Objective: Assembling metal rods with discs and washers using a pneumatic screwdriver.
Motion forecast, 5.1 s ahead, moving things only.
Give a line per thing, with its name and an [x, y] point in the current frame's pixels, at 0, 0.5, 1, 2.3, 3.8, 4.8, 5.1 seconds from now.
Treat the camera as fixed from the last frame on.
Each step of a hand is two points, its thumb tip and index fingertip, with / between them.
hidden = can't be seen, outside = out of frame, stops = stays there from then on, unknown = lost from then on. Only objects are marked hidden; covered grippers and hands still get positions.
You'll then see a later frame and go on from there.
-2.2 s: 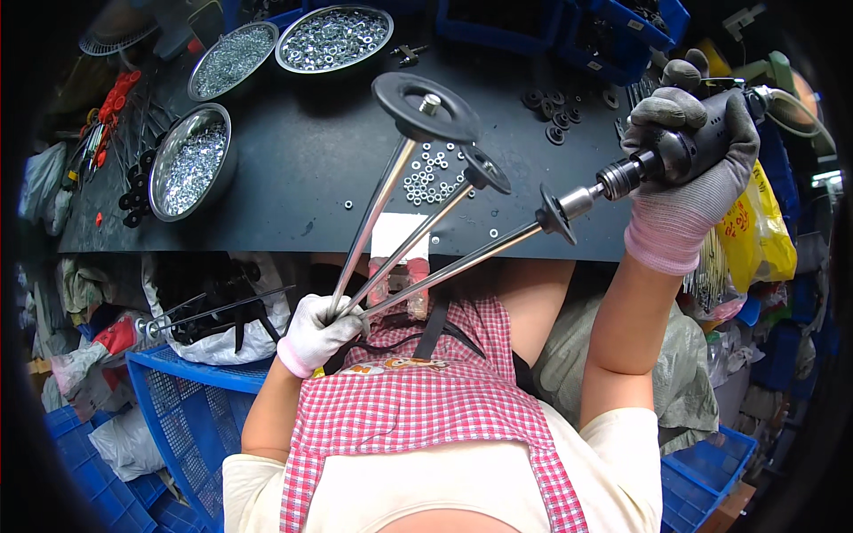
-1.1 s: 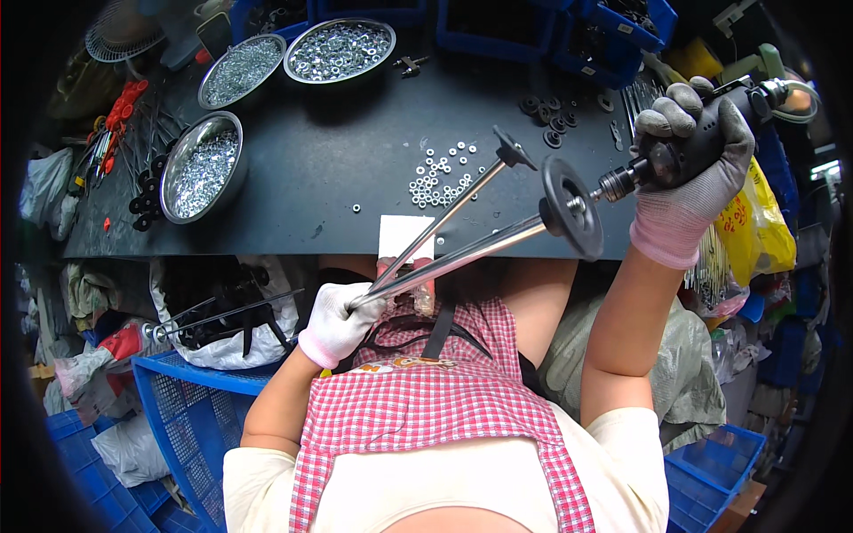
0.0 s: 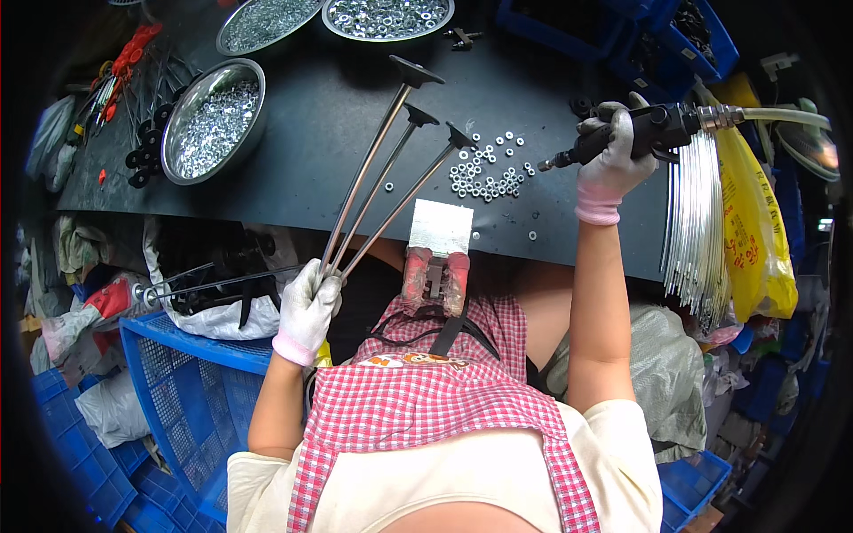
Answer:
black pneumatic screwdriver: [640, 133] [610, 132] [621, 172] [705, 185] [714, 216] [704, 238] [701, 230]
bunch of metal rods with discs: [376, 189] [374, 191] [365, 180] [456, 277] [476, 271] [494, 288] [494, 287]
left hand: [337, 278]/[336, 281] [334, 278]/[338, 282] [334, 274]/[336, 279] [376, 340]/[369, 349] [401, 322]/[384, 330] [425, 332]/[410, 348] [427, 324]/[414, 344]
right hand: [622, 116]/[632, 99] [581, 120]/[596, 103] [590, 157]/[599, 151] [764, 159]/[728, 97] [765, 210]/[745, 155] [756, 220]/[739, 179] [752, 218]/[728, 162]

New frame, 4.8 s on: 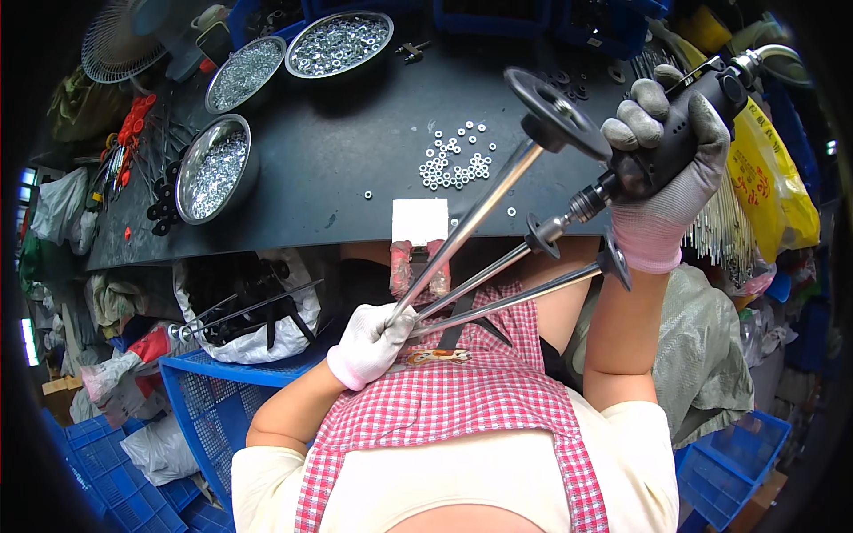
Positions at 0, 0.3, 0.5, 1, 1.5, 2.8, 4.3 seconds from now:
black pneumatic screwdriver: [660, 152] [653, 143] [657, 105] [571, 85] [580, 109] [673, 101] [688, 148]
bunch of metal rods with discs: [477, 266] [478, 266] [474, 256] [445, 243] [466, 264] [476, 281] [506, 307]
left hand: [413, 316]/[408, 337] [416, 310]/[413, 334] [410, 306]/[407, 328] [391, 312]/[396, 325] [403, 322]/[400, 334] [408, 338]/[419, 341] [434, 346]/[449, 349]
right hand: [709, 111]/[673, 75] [700, 108]/[652, 63] [690, 61]/[653, 29] [528, 78]/[541, 57] [532, 101]/[542, 83] [717, 37]/[657, 1] [726, 106]/[687, 67]

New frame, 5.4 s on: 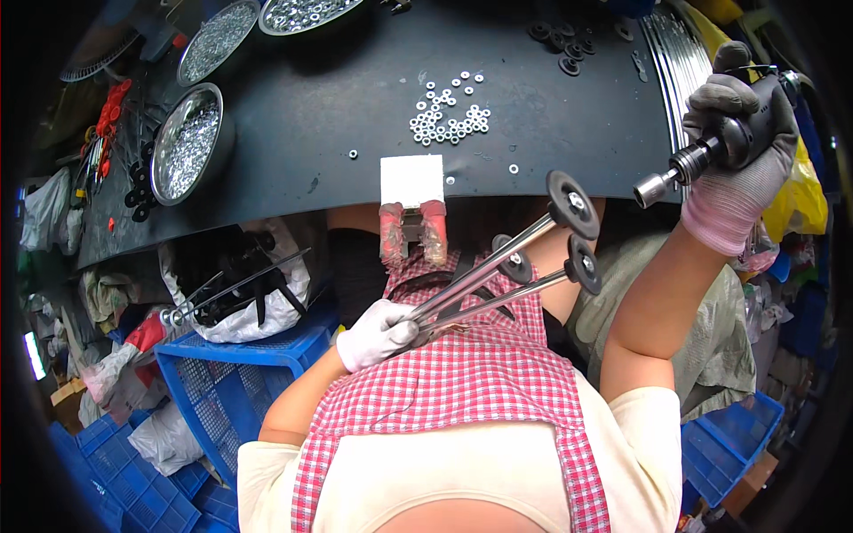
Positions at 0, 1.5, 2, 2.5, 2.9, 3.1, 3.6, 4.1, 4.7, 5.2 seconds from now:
black pneumatic screwdriver: [726, 141] [624, 146] [619, 181] [610, 116] stops
bunch of metal rods with discs: [486, 280] [148, 153] [128, 150] stops
bunch of three metal rods: hidden hidden hidden hidden [665, 113] [663, 115] [650, 167] [641, 197] [684, 335] [587, 328]
left hand: [415, 327]/[417, 343] [135, 149]/[142, 133] [133, 150]/[136, 135] [132, 201]/[129, 180] [168, 208]/[166, 183] [198, 195]/[203, 167] [498, 316]/[520, 306] [624, 247]/[626, 259] [667, 302]/[699, 329] [476, 354]/[490, 332]
right hand: [780, 108]/[739, 65] [665, 122]/[647, 116] [625, 117]/[640, 109] [609, 107]/[629, 117] [660, 126]/[676, 138] [657, 132]/[667, 136] [645, 203]/[656, 207] [642, 205]/[616, 202] [670, 391]/[651, 386] [639, 186]/[629, 179]

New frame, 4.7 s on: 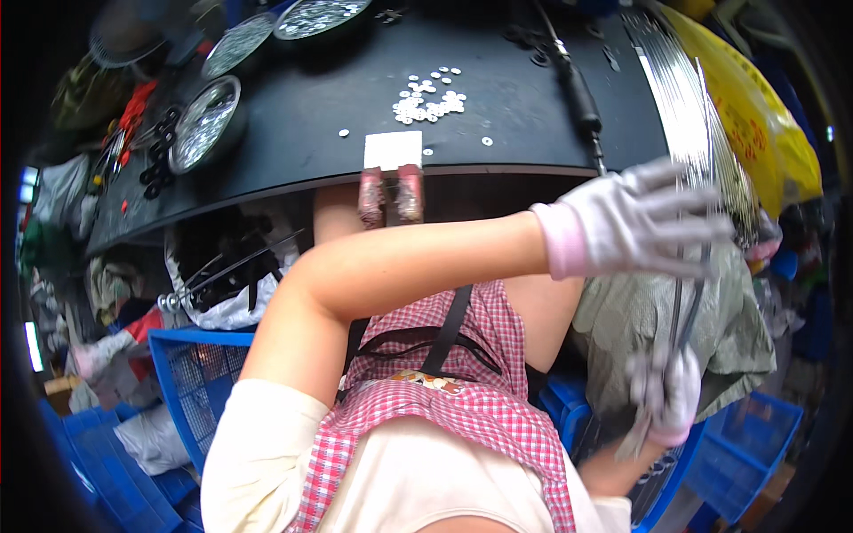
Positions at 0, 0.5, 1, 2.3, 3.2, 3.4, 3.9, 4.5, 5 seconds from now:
bunch of three metal rods: [686, 286] [563, 246] [379, 133] [393, 175] [399, 181] [397, 181] [405, 187] [427, 189] [440, 194]
black plastic disc: hidden hidden hidden [491, 97] [498, 102] [483, 114] [501, 118] hidden hidden
black plastic disc: hidden hidden hidden hidden [455, 63] [451, 89] [480, 95] hidden hidden
black plastic disc: hidden hidden hidden hidden hidden hidden outside [434, 37] [460, 56]
left hand: [660, 249]/[700, 269] [444, 288]/[460, 265] [328, 231]/[323, 226] [339, 251]/[341, 257] [350, 258]/[355, 266] [345, 257]/[349, 269] [347, 259]/[359, 272] [365, 274]/[369, 286] [375, 276]/[376, 292]
right hand: [682, 359]/[659, 359] [616, 148]/[607, 147] [544, 69]/[538, 58] [514, 30]/[518, 20] [470, 75]/[472, 74] [489, 59]/[471, 43] outside [453, 48]/[436, 24] [479, 75]/[464, 39]

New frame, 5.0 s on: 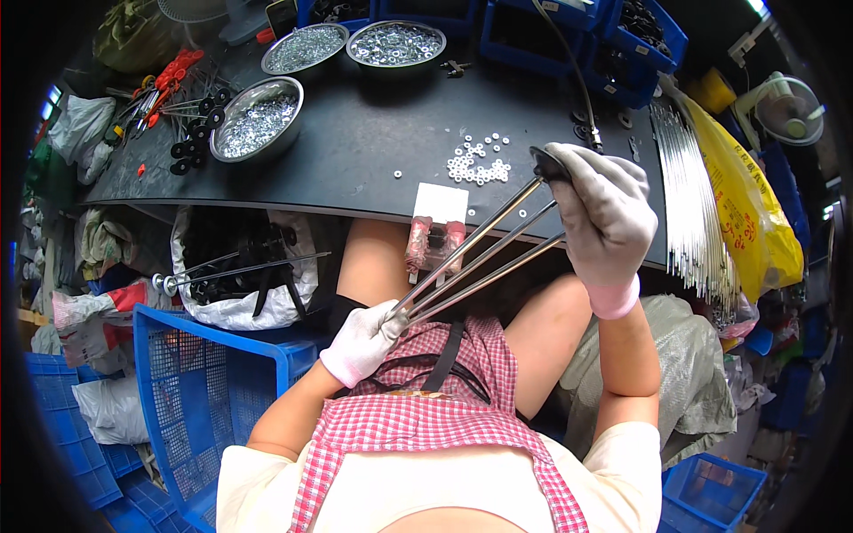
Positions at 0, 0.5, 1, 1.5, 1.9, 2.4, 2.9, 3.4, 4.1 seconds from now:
black pneumatic screwdriver: [603, 181] [603, 181] [603, 181] [603, 181] [606, 179] [629, 196] [592, 109] [564, 105] [633, 122]
bunch of three metal rods: [477, 257] [477, 265] [486, 243] [507, 272] [374, 228] [308, 195] [274, 160] [268, 170] [407, 172]
black plastic disc: hidden hidden [610, 198] [587, 254] [448, 177] [333, 135] [282, 86] [275, 98] [476, 129]
black plastic disc: hidden hidden [596, 165] [508, 136] [425, 119] [331, 109] [278, 67] [268, 77] [469, 98]
black plastic disc: [549, 164] [559, 195] [550, 135] [576, 209] [323, 137] [271, 115] [218, 81] [214, 93] [412, 80]
left hand: [410, 320]/[400, 332] [409, 319]/[400, 323] [417, 305]/[410, 313] [452, 315]/[453, 324] [356, 295]/[366, 309] [316, 242]/[333, 264] [297, 200]/[311, 229] [294, 206]/[308, 234] [377, 210]/[370, 251]
right hand: [556, 181]/[559, 154] [574, 209]/[574, 180] [580, 265]/[594, 219] [489, 265]/[463, 218] [601, 181]/[622, 177] [648, 173]/[618, 159] [588, 90]/[597, 67] [541, 96]/[554, 73] [657, 75]/[644, 64]

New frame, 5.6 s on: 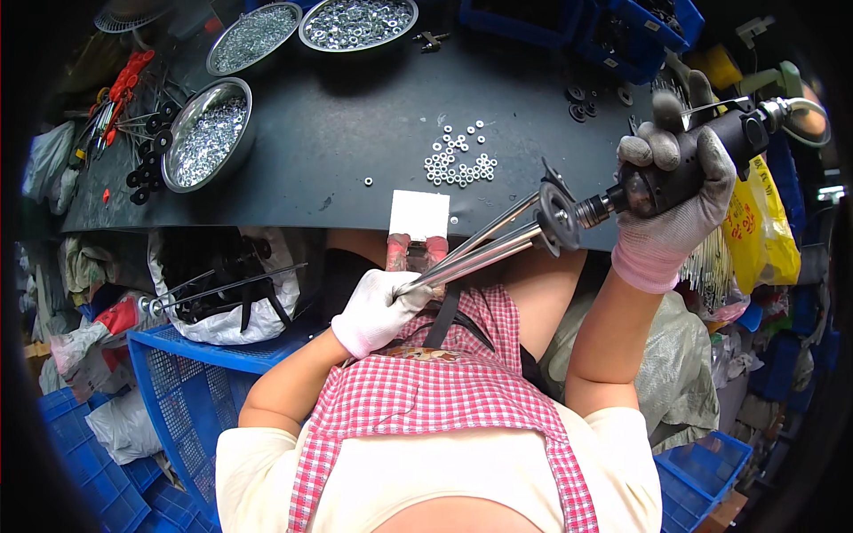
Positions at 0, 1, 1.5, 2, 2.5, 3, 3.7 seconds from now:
black pneumatic screwdriver: [680, 171] [546, 73] [534, 64] [645, 107] [653, 110] [660, 108] [645, 110]
bunch of three metal rods: [477, 251] [365, 191] [367, 187] [434, 226] [433, 242] [440, 245] [452, 252]
black plastic disc: [549, 233] [426, 150] [419, 142] [502, 225] [498, 246] [507, 243] [528, 244]
black plastic disc: [557, 183] [406, 82] [410, 90] [525, 171] [523, 185] [527, 194] hidden
black plastic disc: [560, 216] [382, 105] [383, 90] [486, 153] [478, 173] [492, 180] [525, 193]
left hand: [436, 291]/[432, 294] [344, 254]/[357, 258] [339, 248]/[362, 256] [384, 271]/[383, 295] [381, 284]/[382, 306] [395, 287]/[388, 308] [411, 289]/[401, 306]
right hand: [722, 148]/[697, 94] [522, 62]/[546, 43] [506, 54]/[522, 35] [705, 67]/[664, 32] [707, 71]/[661, 31] [706, 78]/[658, 21] [681, 74]/[643, 32]

